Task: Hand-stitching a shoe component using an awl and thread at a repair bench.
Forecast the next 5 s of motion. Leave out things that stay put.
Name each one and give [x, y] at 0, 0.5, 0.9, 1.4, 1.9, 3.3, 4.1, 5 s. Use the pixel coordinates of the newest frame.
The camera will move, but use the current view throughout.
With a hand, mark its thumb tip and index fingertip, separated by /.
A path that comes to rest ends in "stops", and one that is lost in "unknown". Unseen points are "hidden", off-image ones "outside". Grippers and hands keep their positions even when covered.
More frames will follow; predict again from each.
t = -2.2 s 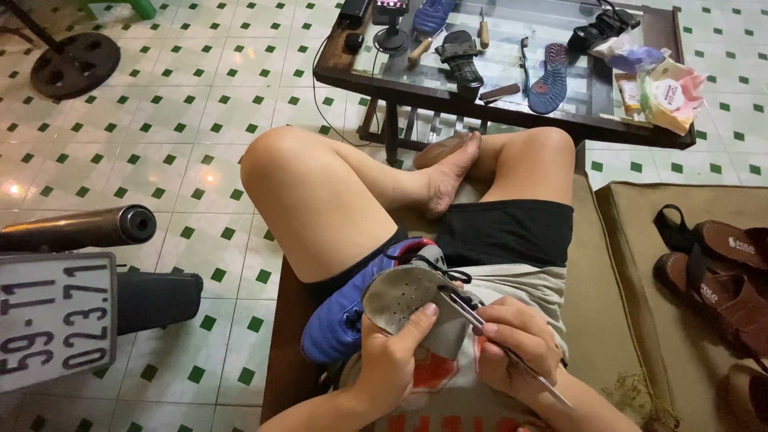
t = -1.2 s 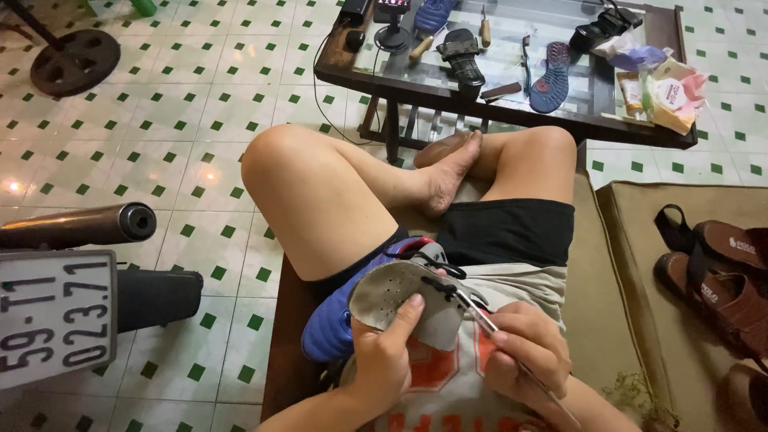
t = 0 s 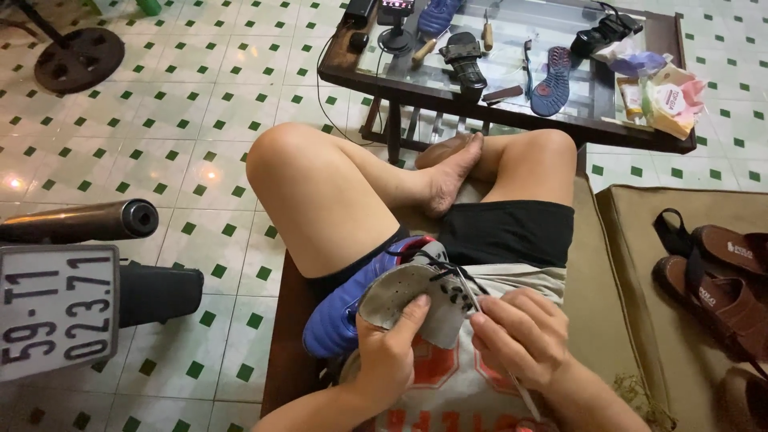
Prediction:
gray perforated shoe insole piece: [415, 301] [409, 285] [400, 284] [397, 286] [401, 288] [381, 283] [397, 281] [397, 281]
metal tweezers: [502, 352] [472, 262] [530, 279] [476, 284] hidden hidden [659, 252] [637, 301]
black shoelace: [458, 278] [474, 282] [474, 285] [456, 275] [439, 240] hidden [574, 252] [467, 280]
grape stem with a few grapes: [638, 401] hidden hidden hidden hidden hidden [610, 267] [585, 325]
left hand: [425, 296]/[423, 284] [413, 278]/[406, 257] [405, 280]/[400, 264] [404, 285]/[398, 265] [409, 284]/[407, 263] [383, 279]/[373, 251] [376, 296]/[349, 271] [606, 280]/[599, 270]
right hand: [475, 336]/[476, 317] [484, 277]/[473, 268] [536, 259]/[511, 294] [484, 301]/[477, 301] [487, 193]/[480, 189] unknown

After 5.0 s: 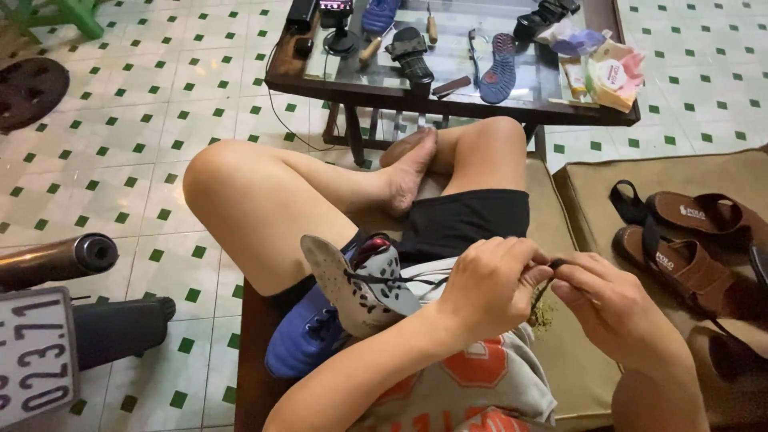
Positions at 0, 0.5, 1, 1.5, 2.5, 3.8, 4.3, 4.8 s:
metal tweezers: [584, 283] [568, 321] hidden hidden [710, 250] [626, 243] [651, 240] [620, 259]
black shoelace: [420, 282] [414, 283] [401, 284] [401, 288] [450, 299] [433, 279] stops
grape stem with a few grapes: [540, 312] [531, 318] [538, 302] [533, 316] [649, 267] [562, 212] [589, 237] [541, 237]
left hand: [546, 269]/[541, 259] [543, 290]/[531, 284] [520, 282]/[513, 286] [503, 281]/[498, 288] [461, 302]/[445, 279] [406, 246]/[407, 252] [529, 286]/[518, 238] [509, 256]/[514, 257]
right hand: [560, 289]/[550, 277] [543, 316]/[534, 304] [584, 292]/[559, 278] [525, 301]/[528, 299] [652, 247]/[646, 239] [583, 229]/[573, 229] [603, 233]/[610, 230] [570, 244]/[575, 252]

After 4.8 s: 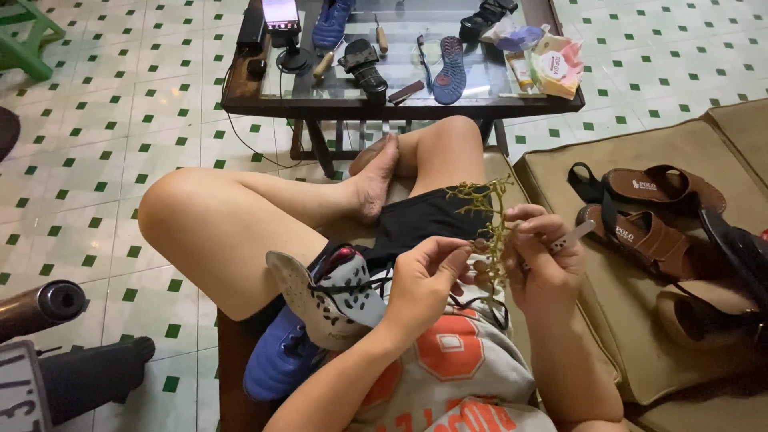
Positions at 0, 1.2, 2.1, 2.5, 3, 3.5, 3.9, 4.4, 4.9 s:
gray perforated shoe insole piece: [322, 306] [322, 306] [322, 306] [322, 306] [322, 306] [328, 313] [297, 326] [305, 317] [302, 344]
metal tweezers: [564, 241] [595, 239] [621, 297] [644, 283] [402, 282] [368, 301] [368, 305] [368, 313] [368, 322]
black shoelace: [382, 283] [382, 283] [382, 283] [382, 283] [349, 287] [310, 298] [328, 311] [285, 354] [266, 376]
grape stem with a few grapes: [486, 230] [511, 231] [601, 306] [530, 322] stops
left hand: [466, 251]/[471, 251] [478, 286]/[465, 245] [293, 354]/[313, 367] [209, 357]/[210, 377] [219, 317]/[235, 299] [257, 301]/[276, 295] [238, 331]/[251, 328] [264, 307]/[263, 301] [283, 363]/[307, 348]
right hand: [519, 233]/[523, 240] [543, 237]/[546, 238] [636, 307]/[627, 297] [662, 282]/[653, 277] [392, 294]/[386, 275] [367, 304]/[363, 292] [426, 311]/[424, 308] [405, 353]/[385, 360] [338, 330]/[334, 331]

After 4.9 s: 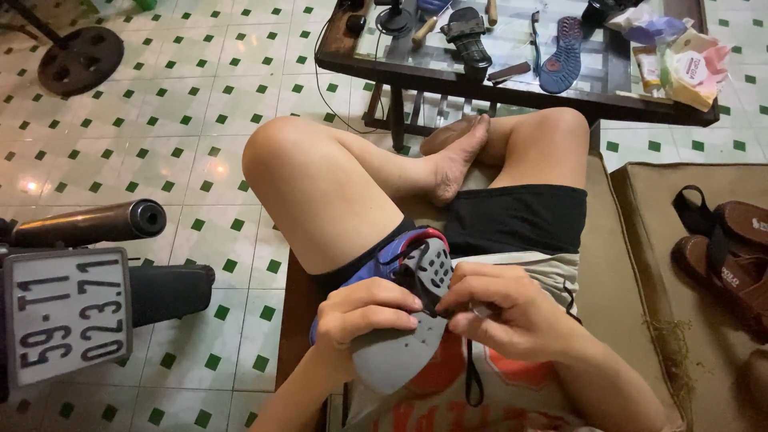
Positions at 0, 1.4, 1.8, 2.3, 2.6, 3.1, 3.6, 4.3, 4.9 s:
gray perforated shoe insole piece: [408, 318] [408, 269] [407, 268] [358, 288] [357, 279] [374, 305] [382, 311] [386, 300] [379, 310]
metal tweezers: [480, 312] [453, 350] [516, 294] [507, 256] [458, 273] [491, 310] [480, 321] [492, 281] [463, 346]
black shoelace: [470, 360] [445, 330] [451, 345] [349, 306] [361, 291] [358, 250] [364, 237] [384, 322] [383, 342]
left hand: [399, 334]/[415, 324] [414, 254]/[399, 271] [393, 267]/[392, 246] [342, 255]/[340, 246] [343, 250]/[336, 231] [335, 269]/[348, 268] [341, 274]/[365, 278] [365, 277]/[371, 262] [335, 319]/[368, 307]
right hand: [449, 313]/[438, 312] [444, 309]/[445, 294] [565, 312]/[506, 262] [484, 287]/[465, 271] [444, 285]/[414, 271] [456, 342]/[458, 324] [462, 337]/[457, 330] [495, 302]/[455, 260] [455, 366]/[439, 333]

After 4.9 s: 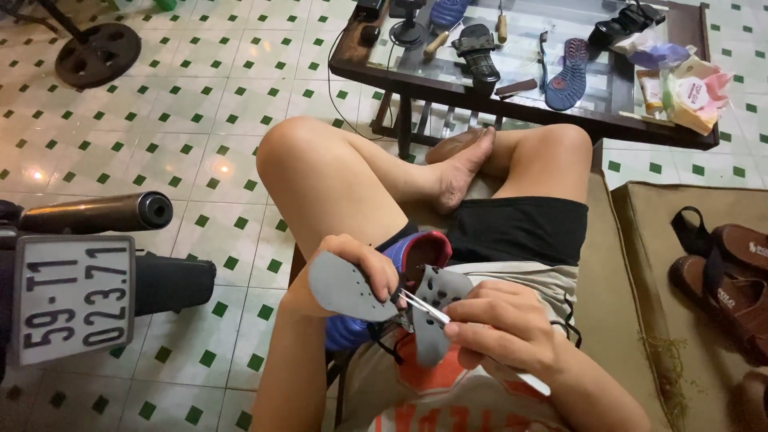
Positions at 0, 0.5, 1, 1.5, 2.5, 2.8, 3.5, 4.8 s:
gray perforated shoe insole piece: [390, 302] [391, 301] [399, 299] [398, 298] [398, 298] [399, 297] [397, 295] [396, 262]
metal tweezers: [470, 340] [469, 348] [468, 344] [467, 337] [467, 333] [465, 343] [468, 322] [515, 294]
black shoelace: [390, 336] [391, 335] [393, 341] [392, 336] [392, 333] [393, 330] [398, 327] [470, 297]
left hand: [351, 306]/[380, 299] [360, 299]/[382, 298] [395, 295]/[402, 298] [392, 290]/[400, 294] [384, 286]/[398, 291] [395, 285]/[399, 291] [392, 284]/[399, 286] [385, 223]/[380, 222]
right hand: [463, 358]/[448, 327] [463, 370]/[446, 337] [451, 355]/[446, 331] [457, 352]/[447, 322] [451, 346]/[448, 321] [449, 351]/[445, 330] [452, 330]/[451, 311] [507, 295]/[486, 274]

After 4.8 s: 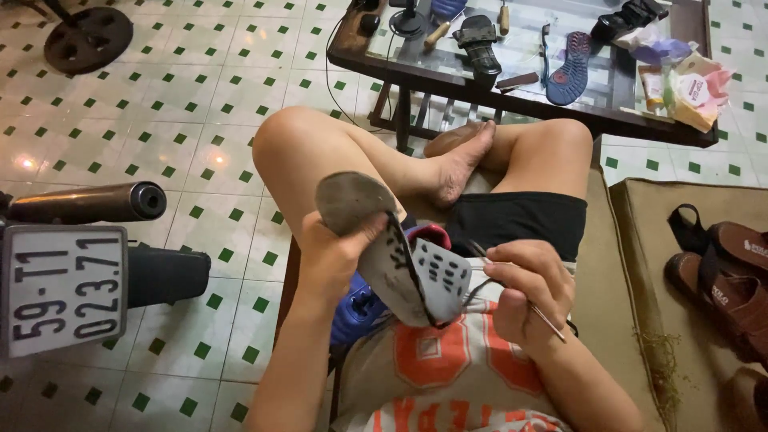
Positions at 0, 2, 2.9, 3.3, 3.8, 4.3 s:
gray perforated shoe insole piece: [396, 258] [366, 244] [381, 318] [386, 322] stops
metal tweezers: [518, 292] hidden [558, 324] [506, 340] [494, 320] [481, 352]
black shoelace: [470, 294] [459, 350] [467, 372] [460, 373] [460, 375] [449, 322]
left hand: [385, 218]/[380, 217] [330, 213]/[332, 207] [366, 319]/[393, 328] [393, 337]/[400, 332] [397, 324]/[404, 329] [388, 335]/[405, 336]
right hand: [510, 293]/[488, 271] [588, 272]/[557, 267] [559, 336]/[508, 311] [491, 348]/[480, 328] [474, 329]/[472, 310] [452, 356]/[466, 336]

